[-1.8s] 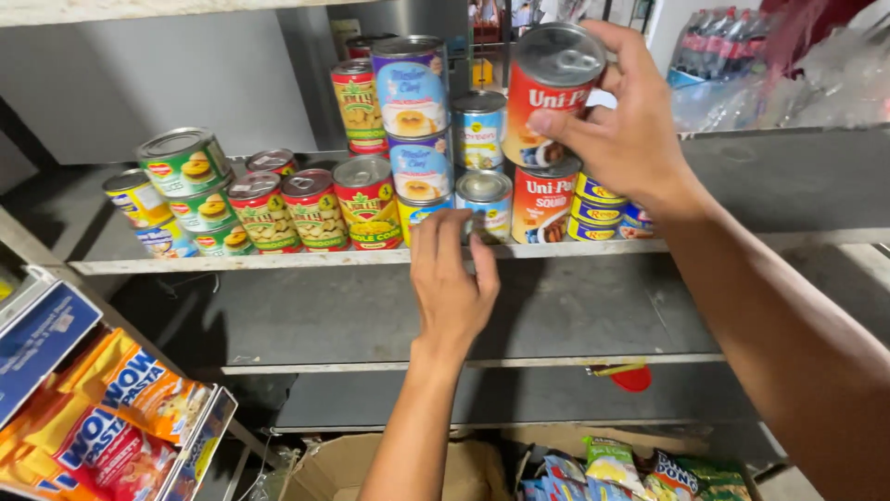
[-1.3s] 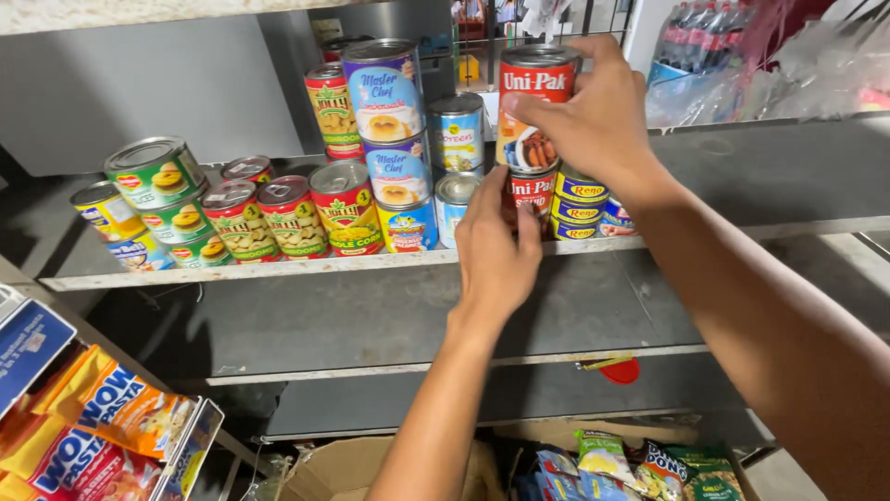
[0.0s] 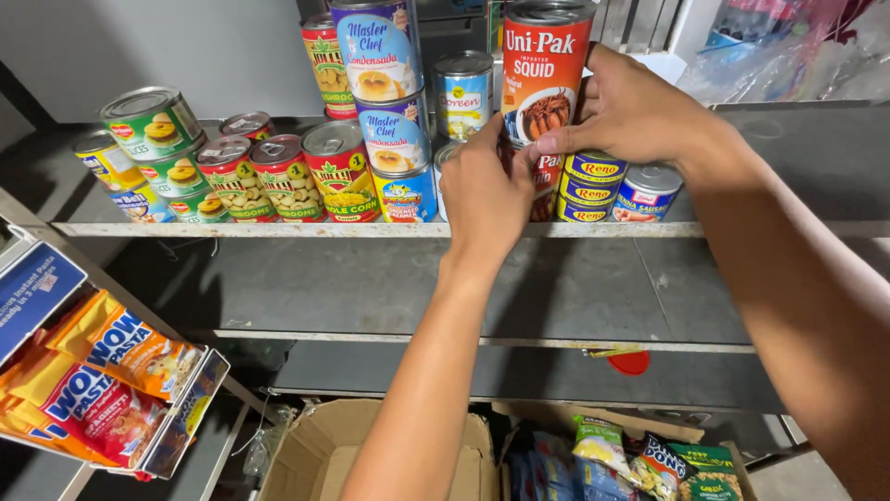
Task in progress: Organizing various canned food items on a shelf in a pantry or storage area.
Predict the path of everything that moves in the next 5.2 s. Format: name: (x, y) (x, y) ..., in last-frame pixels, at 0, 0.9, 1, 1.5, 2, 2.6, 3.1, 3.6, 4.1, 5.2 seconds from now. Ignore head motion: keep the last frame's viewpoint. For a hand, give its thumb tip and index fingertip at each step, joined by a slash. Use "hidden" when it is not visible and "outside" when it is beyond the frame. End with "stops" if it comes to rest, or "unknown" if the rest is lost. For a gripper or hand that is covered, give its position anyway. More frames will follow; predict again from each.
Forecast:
left hand: (521, 154)/(495, 115) (319, 273)/(350, 320) (266, 327)/(277, 373) outside outside outside/(651, 418) outside outside unknown
right hand: (545, 153)/(540, 75) (423, 286)/(418, 230) (339, 344)/(325, 289) outside (494, 467)/outside (685, 411)/(559, 349) outside outside unknown

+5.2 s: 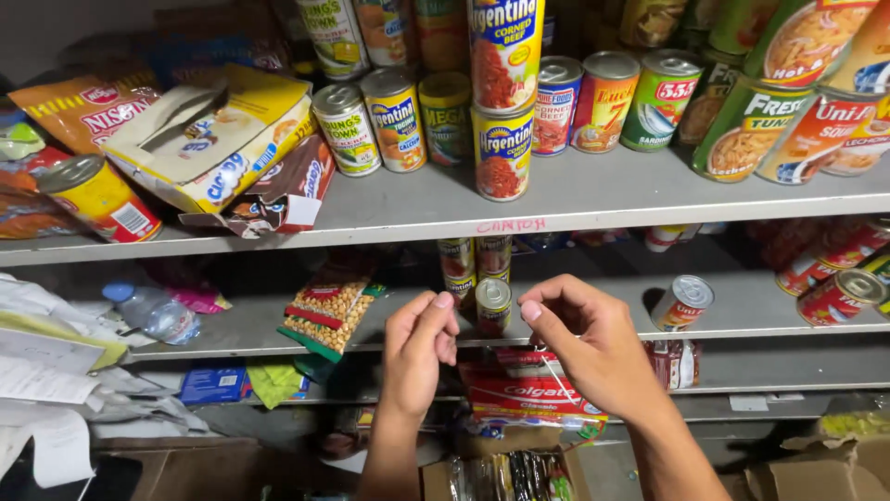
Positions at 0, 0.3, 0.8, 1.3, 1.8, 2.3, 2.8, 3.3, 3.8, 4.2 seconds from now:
yellow and blue condensed creamer can: hidden hidden hidden hidden hidden (273, 182) (275, 256) (400, 336) (624, 438) outside
left hand: (444, 296)/(450, 328) (397, 294)/(404, 326) (260, 256)/(263, 263) (281, 206)/(266, 199) (286, 190)/(269, 187) (292, 184)/(272, 186) (251, 233)/(278, 237) (368, 300)/(398, 285) (608, 443)/(623, 371) outside
right hand: (525, 308)/(524, 309) (484, 297)/(483, 300) (342, 266)/(345, 255) (262, 231)/(272, 221) (249, 204)/(258, 188) (276, 194)/(280, 178) (266, 223)/(261, 230) (445, 311)/(421, 316) (690, 435)/(632, 406) outside

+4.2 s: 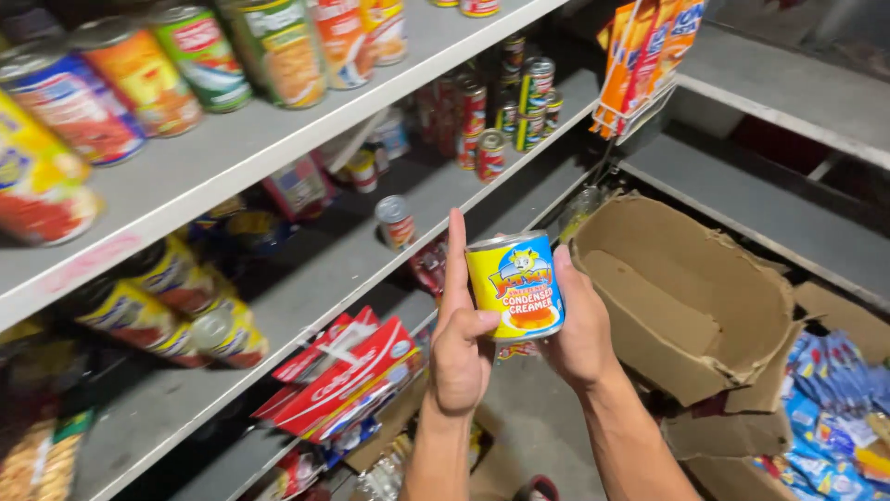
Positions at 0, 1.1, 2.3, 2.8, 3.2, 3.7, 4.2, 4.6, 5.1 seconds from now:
yellow and blue condensed creamer can: (516, 287) (817, 158) outside outside outside outside outside outside outside
left hand: (488, 320)/(461, 210) (819, 111)/(789, 86) outside outside outside outside outside outside outside
right hand: (566, 254)/(509, 266) (866, 151)/(808, 145) outside outside outside outside outside outside outside

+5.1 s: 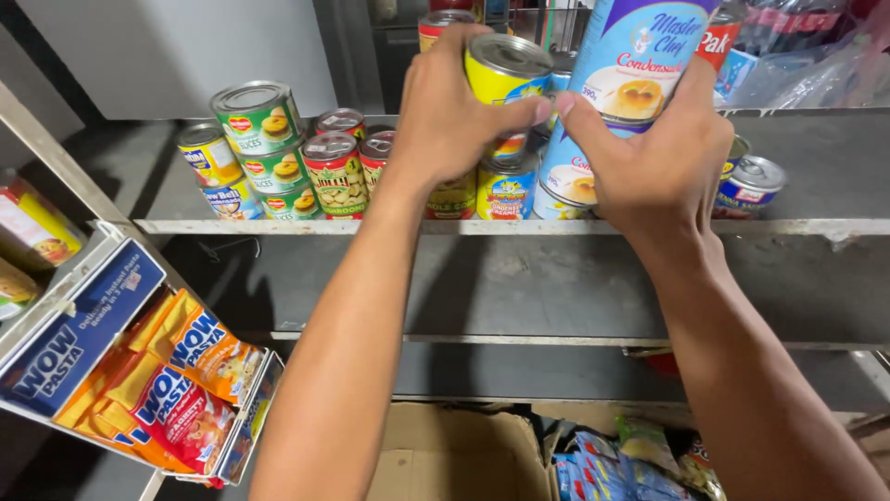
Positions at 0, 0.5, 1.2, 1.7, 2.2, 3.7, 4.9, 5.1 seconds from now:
yellow and blue condensed creamer can: (509, 92) (531, 90) (540, 79) (533, 81) (535, 79) (544, 92) hidden hidden
blue Master Chef condensada can: (644, 58) (679, 54) (667, 56) (681, 48) (706, 52) (732, 41) (715, 42) (717, 39)
blue Master Chef condensada can: (573, 170) (597, 172) (593, 176) (596, 167) (603, 170) (624, 165) (617, 161) (622, 156)
left hand: (545, 110)/(489, 37) (556, 104)/(511, 40) (537, 113)/(524, 28) (533, 117)/(515, 29) (526, 107)/(509, 43) (524, 125)/(523, 74) (518, 163)/(525, 151) (513, 153)/(527, 129)
right hand: (567, 103)/(642, 78) (595, 98)/(664, 67) (591, 112)/(656, 86) (603, 104)/(670, 79) (616, 105)/(687, 72) (643, 85)/(707, 67) (632, 85)/(696, 59) (636, 84)/(700, 51)

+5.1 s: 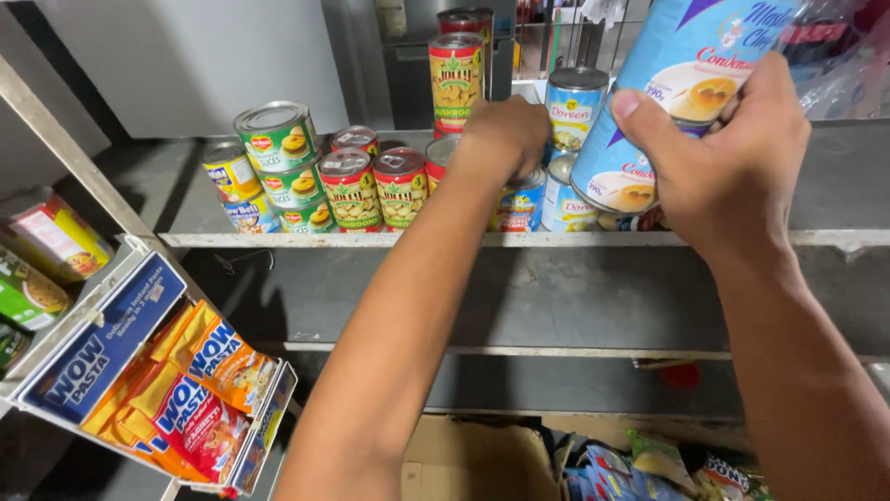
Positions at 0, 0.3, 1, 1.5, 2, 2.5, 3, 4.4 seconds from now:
blue Master Chef condensada can: (702, 58) (637, 52) (590, 46) (710, 41) (717, 45) (716, 43) (696, 48) (578, 85)
blue Master Chef condensada can: (616, 170) (573, 163) (529, 135) (539, 81) (541, 91) (548, 95) (545, 118) (508, 78)
left hand: (513, 166)/(527, 142) (509, 102)/(530, 87) (538, 158)/(525, 76) (539, 139)/(524, 32) (517, 119)/(520, 54) (526, 135)/(537, 62) (530, 100)/(542, 85) (508, 51)/(520, 21)
right hand: (626, 101)/(688, 69) (571, 96)/(635, 63) (528, 90)/(610, 48) (623, 85)/(703, 57) (631, 86)/(714, 55) (633, 83)/(709, 49) (619, 90)/(682, 47) (537, 125)/(568, 100)

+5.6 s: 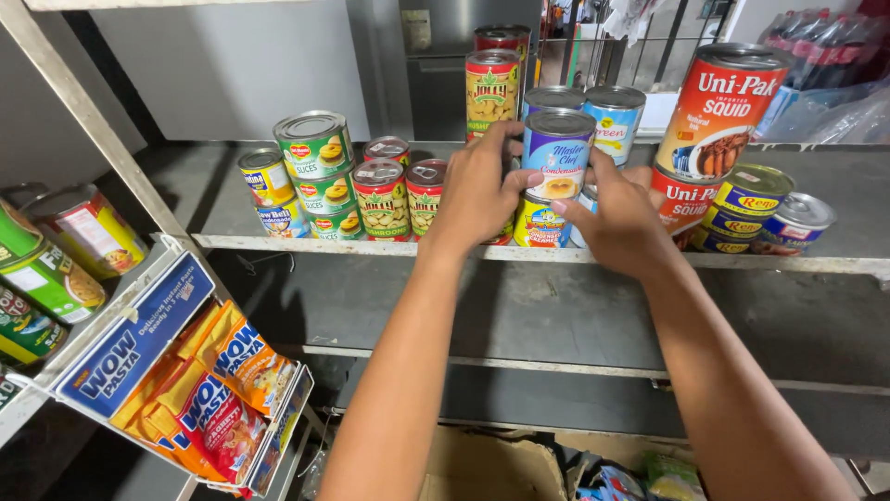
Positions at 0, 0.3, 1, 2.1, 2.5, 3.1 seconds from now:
left hand: (539, 177)/(520, 130) (562, 193)/(522, 131) (557, 194)/(527, 139) (512, 173)/(503, 154) (496, 249)/(499, 257) (594, 395)/(605, 335)
right hand: (557, 207)/(580, 153) (563, 204)/(586, 153) (569, 207)/(590, 159) (583, 224)/(608, 168) (578, 242)/(574, 237) (604, 323)/(516, 320)

